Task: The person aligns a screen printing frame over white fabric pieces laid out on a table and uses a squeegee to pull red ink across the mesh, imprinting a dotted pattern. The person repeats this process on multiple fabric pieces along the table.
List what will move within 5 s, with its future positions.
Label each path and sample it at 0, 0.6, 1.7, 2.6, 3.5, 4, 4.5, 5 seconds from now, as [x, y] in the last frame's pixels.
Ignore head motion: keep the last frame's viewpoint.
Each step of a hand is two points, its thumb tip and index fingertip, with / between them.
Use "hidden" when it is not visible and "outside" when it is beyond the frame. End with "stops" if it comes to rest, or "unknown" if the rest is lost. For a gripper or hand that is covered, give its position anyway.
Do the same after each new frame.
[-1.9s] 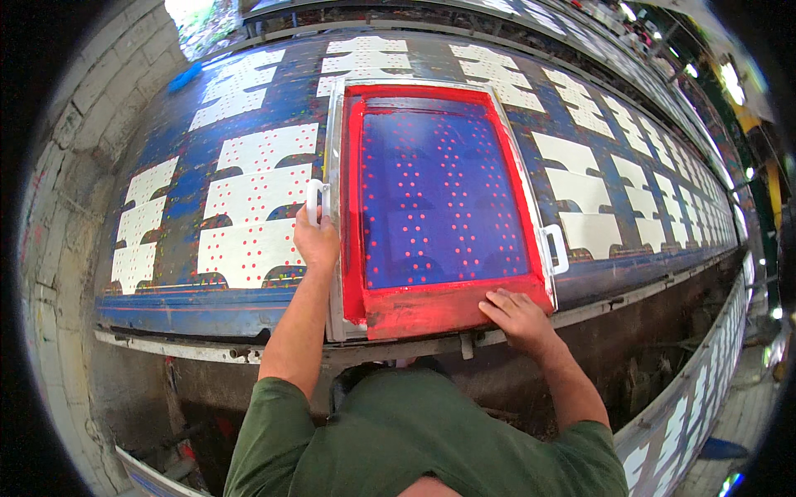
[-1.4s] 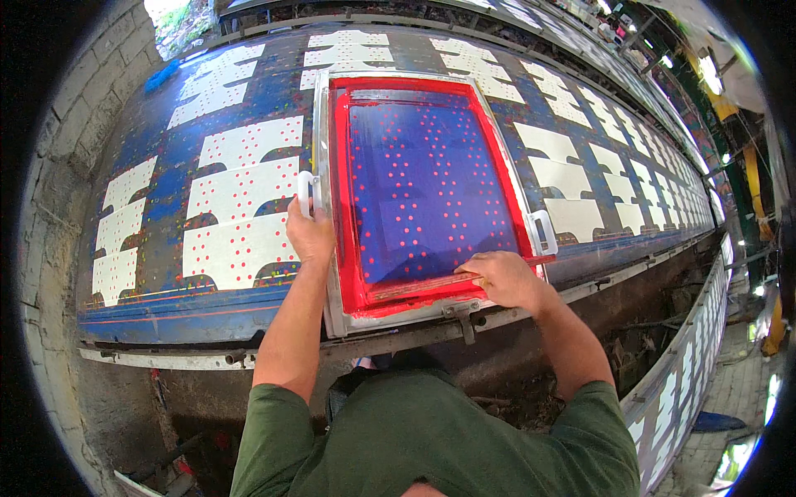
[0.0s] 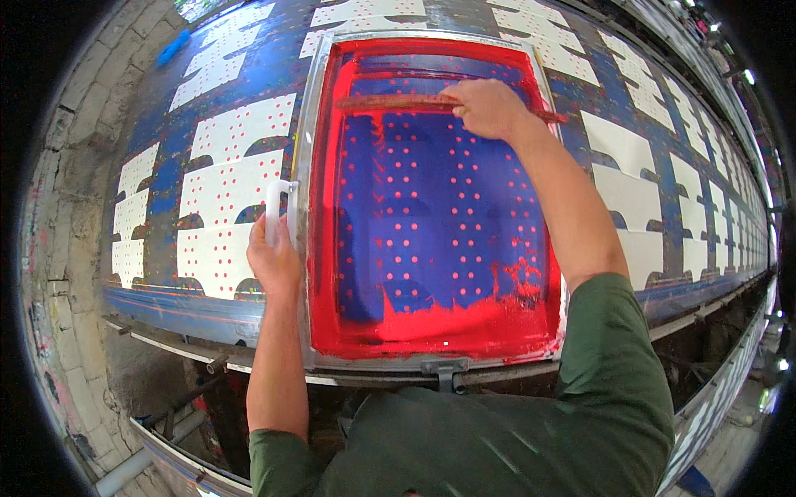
screen printing frame with blue mesh: [435, 199] [445, 206] [430, 190] [438, 209] [440, 191] [458, 205] [460, 202] [556, 195]
red-stained wooden squeegee: [450, 106] [447, 330] [448, 59] [456, 221] [450, 345] [449, 344] [450, 345] [553, 328]
left hand: [279, 217]/[273, 214] [288, 213]/[272, 199] [281, 230]/[275, 226] [286, 213]/[270, 202] [277, 204]/[262, 198] [266, 212]/[257, 209] [266, 217]/[261, 216] [335, 187]/[331, 186]
right hand: [457, 110]/[447, 102] [467, 335]/[452, 318] [454, 69]/[445, 53] [467, 230]/[462, 215] [465, 365]/[441, 338] [568, 300]/[587, 269] [581, 297]/[588, 268] [641, 273]/[643, 252]

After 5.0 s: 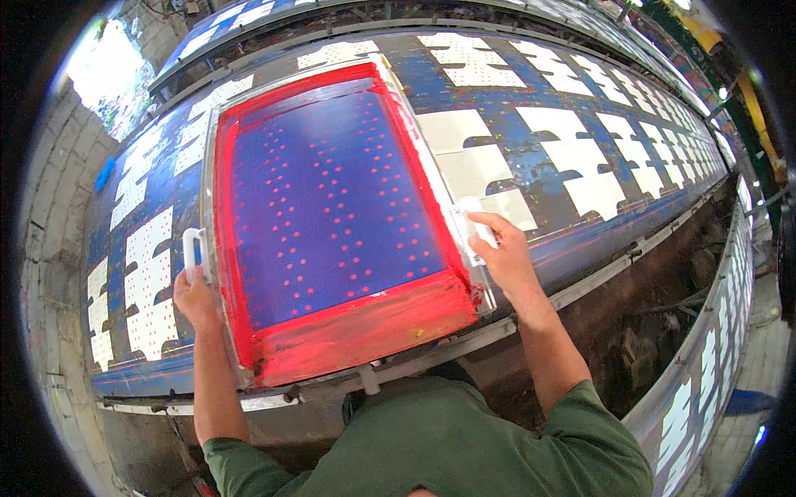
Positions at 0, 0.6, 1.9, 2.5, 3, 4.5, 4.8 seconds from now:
screen printing frame with blue mesh: [333, 211] [444, 183] [444, 195] stops
red-stained wooden squeegee: [366, 331] [490, 297] [489, 295] [495, 277] [448, 140] [490, 289] [489, 263]
left hand: [196, 266]/[197, 266] [318, 241]/[310, 241] [331, 218]/[309, 206] [335, 209]/[318, 201] [331, 223]/[312, 212] [330, 211]/[311, 202] [329, 213]/[311, 203]
right hand: [471, 240]/[469, 218] [570, 221]/[564, 205] [529, 304]/[513, 291] [519, 275]/[503, 268] [461, 142]/[446, 134] [518, 288]/[497, 275] [515, 260]/[501, 253]

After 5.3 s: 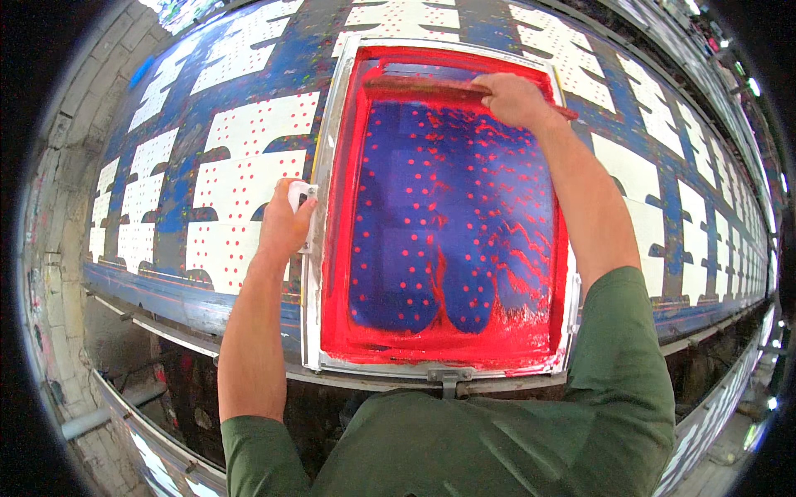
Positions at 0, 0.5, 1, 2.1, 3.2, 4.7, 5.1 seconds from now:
screen printing frame with blue mesh: [450, 201] [448, 205] [452, 217] [447, 204] [519, 215] [633, 247] [617, 236]
red-stained wooden squeegee: [470, 94] [470, 87] [474, 215] [464, 364] [495, 350] [621, 345] [622, 342]
left hand: [311, 200]/[297, 182] [308, 202]/[294, 183] [316, 186]/[293, 168] [282, 199]/[271, 194] [297, 196]/[290, 193] [534, 239]/[524, 230] [536, 234]/[525, 224]
right hand: [487, 98]/[472, 86] [488, 93]/[473, 82] [492, 225]/[479, 204] [502, 373]/[493, 354] [614, 308]/[620, 284] [675, 307]/[680, 292] [637, 354]/[637, 342]

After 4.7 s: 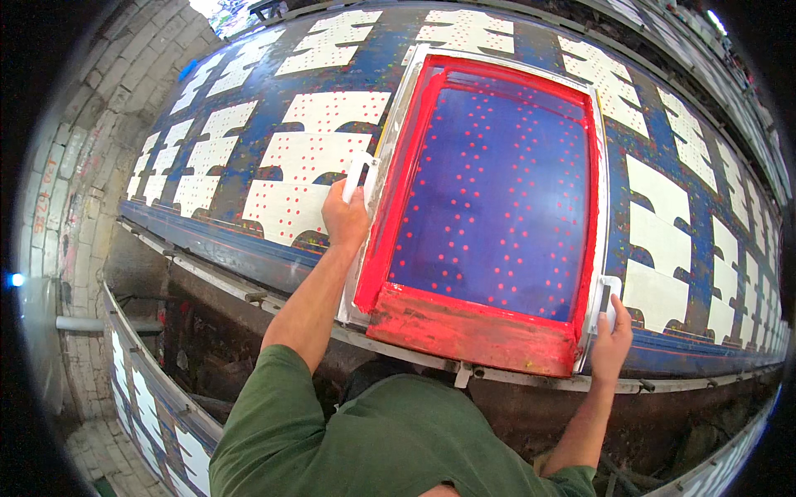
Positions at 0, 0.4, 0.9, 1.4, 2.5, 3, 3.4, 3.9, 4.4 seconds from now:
red-stained wooden squeegee: [473, 334] [472, 329] [478, 321] [513, 197] [514, 168] [473, 319] [501, 244] [519, 97] [521, 111]
left hand: [357, 189]/[351, 181] [364, 186]/[354, 177] [376, 184]/[364, 169] [371, 190]/[361, 174] [366, 188]/[356, 177] [371, 181]/[362, 169] [369, 185]/[359, 172] [365, 196]/[351, 181] [362, 195]/[349, 182]
right hand: [603, 314]/[616, 294] [505, 358]/[496, 335] [499, 331]/[486, 310] [531, 204]/[520, 191] [525, 175]/[513, 163] [490, 325]/[480, 305] [519, 249]/[507, 238] [528, 102]/[520, 89] [527, 118]/[522, 105]

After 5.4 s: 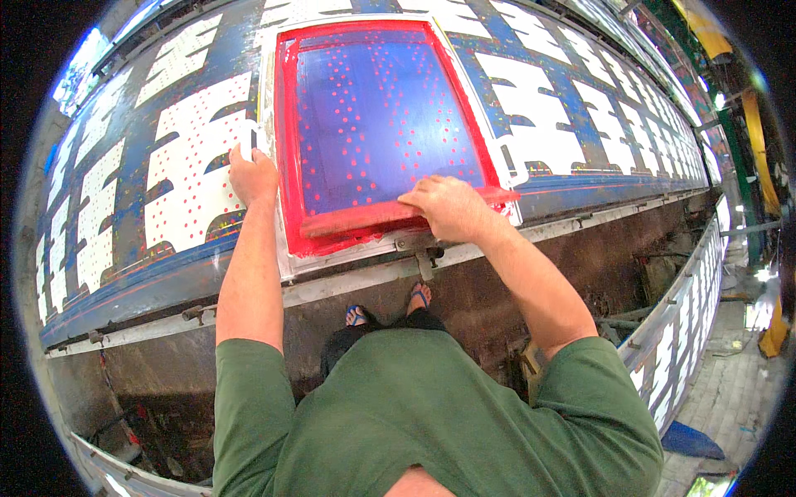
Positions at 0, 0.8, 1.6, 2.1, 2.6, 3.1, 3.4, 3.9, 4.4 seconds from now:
screen printing frame with blue mesh: [383, 134] [390, 123] [407, 112] [501, 109] [536, 123] [543, 130] [545, 138] [504, 132] [516, 126]
red-stained wooden squeegee: [410, 212] [418, 224] [433, 224] [540, 195] [574, 199] [581, 198] [581, 200] [578, 199] [572, 194]
left hand: [253, 149]/[237, 144] [232, 159]/[225, 163] [229, 166]/[224, 163] [353, 121]/[341, 117] [424, 123]/[413, 120] [427, 121]/[414, 116] [423, 124]/[412, 119] [420, 100]/[405, 86] [431, 95]/[428, 89]
right hand: [424, 213]/[405, 199] [513, 193]/[514, 161] [529, 167]/[529, 143] [580, 162]/[580, 147] [603, 171]/[599, 161] [607, 171]/[603, 160] [607, 172]/[602, 163] [594, 213]/[591, 198] [588, 208]/[581, 194]

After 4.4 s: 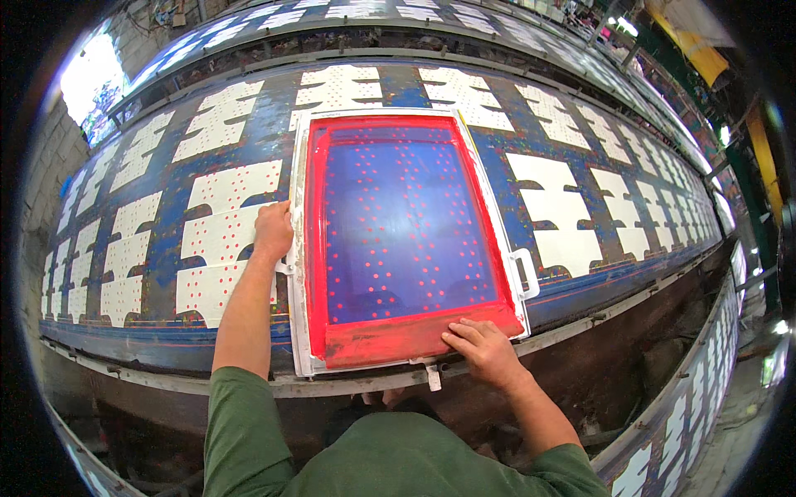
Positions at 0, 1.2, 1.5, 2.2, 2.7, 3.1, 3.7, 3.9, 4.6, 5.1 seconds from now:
screen printing frame with blue mesh: [403, 234] [397, 231] [393, 229] [405, 231] [358, 273] [358, 273] [358, 273] [358, 273] [396, 228] [393, 225]
red-stained wooden squeegee: [423, 335] [402, 148] [396, 137] [413, 231] [421, 321] [421, 316] [423, 316] [424, 323] [399, 165] [395, 136]
left hand: [286, 213]/[289, 205] [284, 224]/[291, 215] [283, 224]/[288, 215] [287, 210]/[281, 223] outside unknown
right hand: [463, 349]/[447, 333] [416, 149]/[404, 144] [411, 137]/[398, 132] [430, 232]/[416, 226] [446, 318]/[431, 308] [444, 314]/[431, 305] [446, 315]/[432, 305] [443, 323]/[429, 311] [412, 167]/[402, 163] [403, 139]/[398, 134]

